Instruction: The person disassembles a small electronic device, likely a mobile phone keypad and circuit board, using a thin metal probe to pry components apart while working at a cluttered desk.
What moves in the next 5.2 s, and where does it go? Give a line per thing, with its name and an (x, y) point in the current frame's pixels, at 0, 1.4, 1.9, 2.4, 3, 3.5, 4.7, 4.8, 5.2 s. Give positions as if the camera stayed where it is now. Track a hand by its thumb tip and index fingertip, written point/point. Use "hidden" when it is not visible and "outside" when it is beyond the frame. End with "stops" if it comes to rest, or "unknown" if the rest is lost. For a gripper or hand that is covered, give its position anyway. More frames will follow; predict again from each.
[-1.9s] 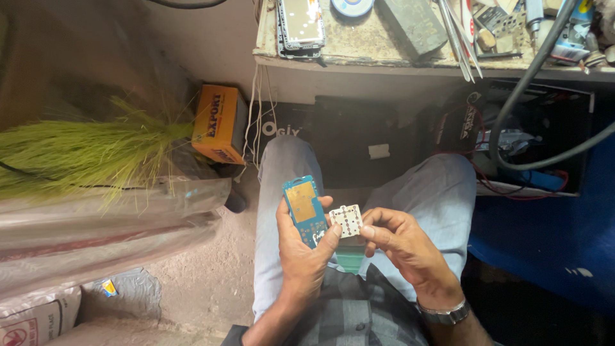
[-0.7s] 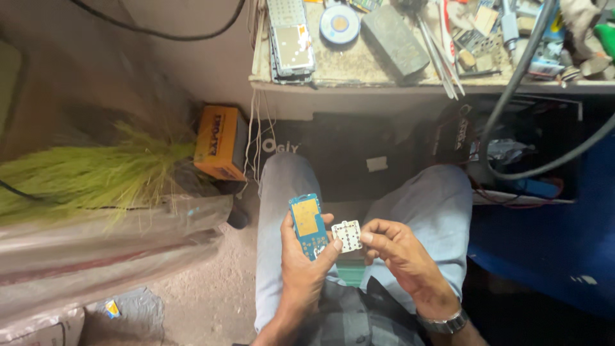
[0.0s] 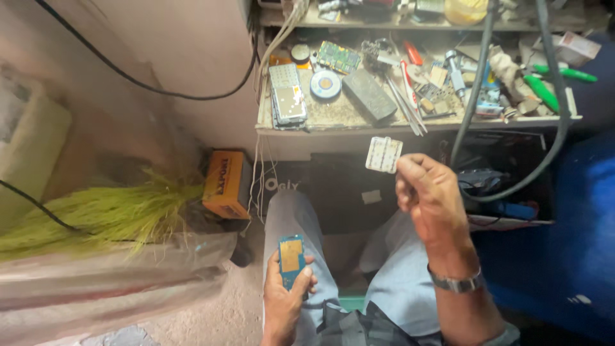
blue phone circuit board: (292, 261) (290, 258) (291, 247) (292, 239) (286, 108) (287, 89) (292, 95) stops
white keypad dome sheet: (383, 155) (360, 83) stops
left hand: (307, 271)/(293, 250) (302, 260)/(287, 244) (312, 246)/(282, 219) (306, 240)/(283, 213) (296, 127)/(264, 78) (300, 102)/(260, 58) (316, 208)/(314, 190) (312, 237)/(307, 217) (312, 263)/(295, 231)
right hand: (404, 162)/(397, 167) (389, 229)/(394, 228) (415, 234)/(418, 229) (416, 229)/(419, 225) (418, 228)/(421, 225) (418, 228)/(420, 224) (415, 231)/(417, 233) (414, 230)/(417, 239) (434, 185)/(437, 181)

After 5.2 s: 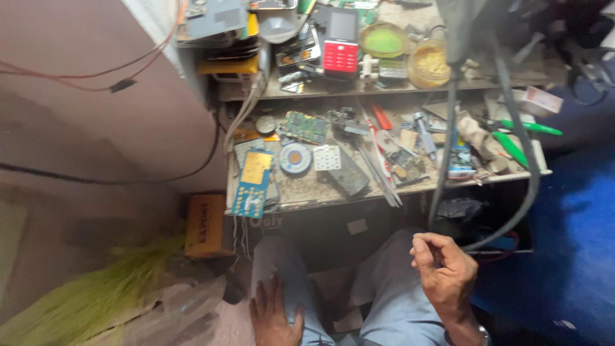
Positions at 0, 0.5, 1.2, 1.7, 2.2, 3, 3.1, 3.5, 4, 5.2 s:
white keypad dome sheet: (327, 158) (327, 158) (372, 145) (332, 167) (325, 166) stops
grey rectangular block: (346, 174) (346, 174) (392, 167) (350, 185) (341, 185) stops
small dusty grey keypad sheet: (402, 159) (402, 159) (402, 159) (402, 159) (402, 159) (413, 200) (415, 205) (351, 295) (342, 295) (340, 297)
left hand: (300, 309)/(279, 280) (302, 303)/(277, 275) (301, 301)/(277, 274) (301, 302)/(278, 275) (300, 300)/(276, 274) (298, 301)/(276, 273) (298, 301)/(277, 274) (333, 294)/(337, 287) (336, 299)/(336, 298) (331, 301)/(340, 304)
right hand: (412, 243)/(414, 238) (355, 196)/(373, 169) (389, 184)/(416, 154) (347, 201)/(370, 174) (373, 189)/(390, 176) (447, 186)/(449, 174) (427, 214)/(429, 202) (363, 300)/(361, 292) (362, 301)/(355, 294) (359, 297)/(358, 290)

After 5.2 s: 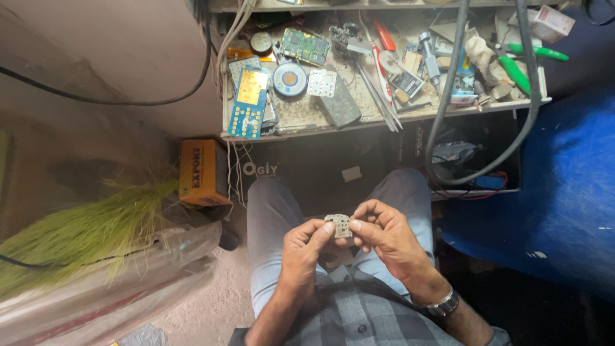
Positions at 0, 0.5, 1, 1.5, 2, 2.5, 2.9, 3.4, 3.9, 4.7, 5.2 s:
left hand: (328, 228)/(337, 231) (333, 233)/(336, 237) (335, 233)/(338, 234) (330, 224)/(336, 220) (336, 232)/(339, 226) (338, 235)/(341, 231) (339, 236)/(344, 233) (335, 235)/(341, 235) (331, 229)/(337, 228) (294, 242)/(291, 235) (297, 240)/(293, 232)
right hand: (355, 224)/(354, 219) (346, 230)/(347, 225) (350, 229)/(349, 220) (349, 225)/(350, 217) (346, 227)/(347, 220) (347, 230)/(349, 225) (351, 228)/(354, 228) (355, 229)/(357, 229) (364, 219)/(370, 219) (349, 85)/(352, 76) (338, 81)/(335, 72)

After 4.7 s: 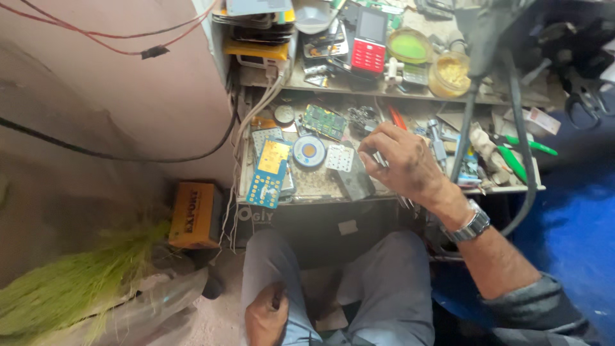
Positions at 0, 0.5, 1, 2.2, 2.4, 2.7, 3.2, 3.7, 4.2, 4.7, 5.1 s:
right hand: (364, 156)/(368, 149) (352, 149)/(351, 141) (353, 148)/(352, 139) (351, 150)/(349, 143) (354, 146)/(351, 139) (357, 148)/(355, 141) (364, 154)/(351, 143) (367, 149)/(356, 140) (362, 144)/(361, 135) (362, 151)/(359, 142) (360, 155)/(353, 149)

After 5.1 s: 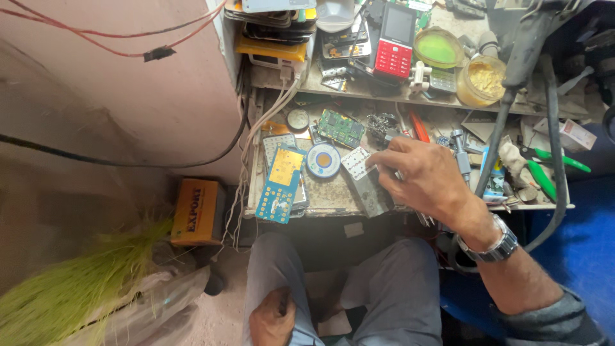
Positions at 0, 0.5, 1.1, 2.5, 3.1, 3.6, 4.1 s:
small dusty grey keypad sheet: hidden hidden hidden (337, 282) (351, 284) (355, 298) (362, 302)
metal tweezers: (422, 218) (422, 218) (422, 218) (459, 278) (386, 317) (372, 325) (382, 304)
left hand: (289, 296)/(287, 288) (290, 296)/(288, 289) (289, 296)/(287, 289) (333, 286)/(339, 278) (349, 295)/(352, 283) (351, 314)/(353, 297) (356, 314)/(359, 299)
right hand: (381, 169)/(374, 162) (376, 170)/(374, 163) (385, 173)/(385, 162) (422, 272)/(405, 276) (362, 298)/(361, 286) (366, 315)/(367, 301) (369, 305)/(372, 295)

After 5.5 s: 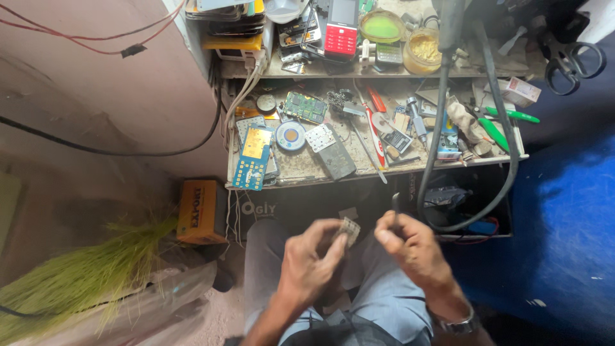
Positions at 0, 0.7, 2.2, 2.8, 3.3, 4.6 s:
small dusty grey keypad sheet: (348, 231) hidden hidden (343, 169) stops
metal tweezers: (396, 215) (437, 205) (343, 116) (337, 132) (337, 135) (375, 139)
left hand: (345, 236)/(346, 224) (359, 143)/(365, 126) (307, 150)/(316, 121) (320, 167)/(324, 152) stops
right hand: (381, 235)/(380, 236) (417, 221)/(414, 224) (339, 133)/(345, 133) (339, 141)/(340, 129) (344, 142)/(336, 131) (352, 142)/(353, 134)

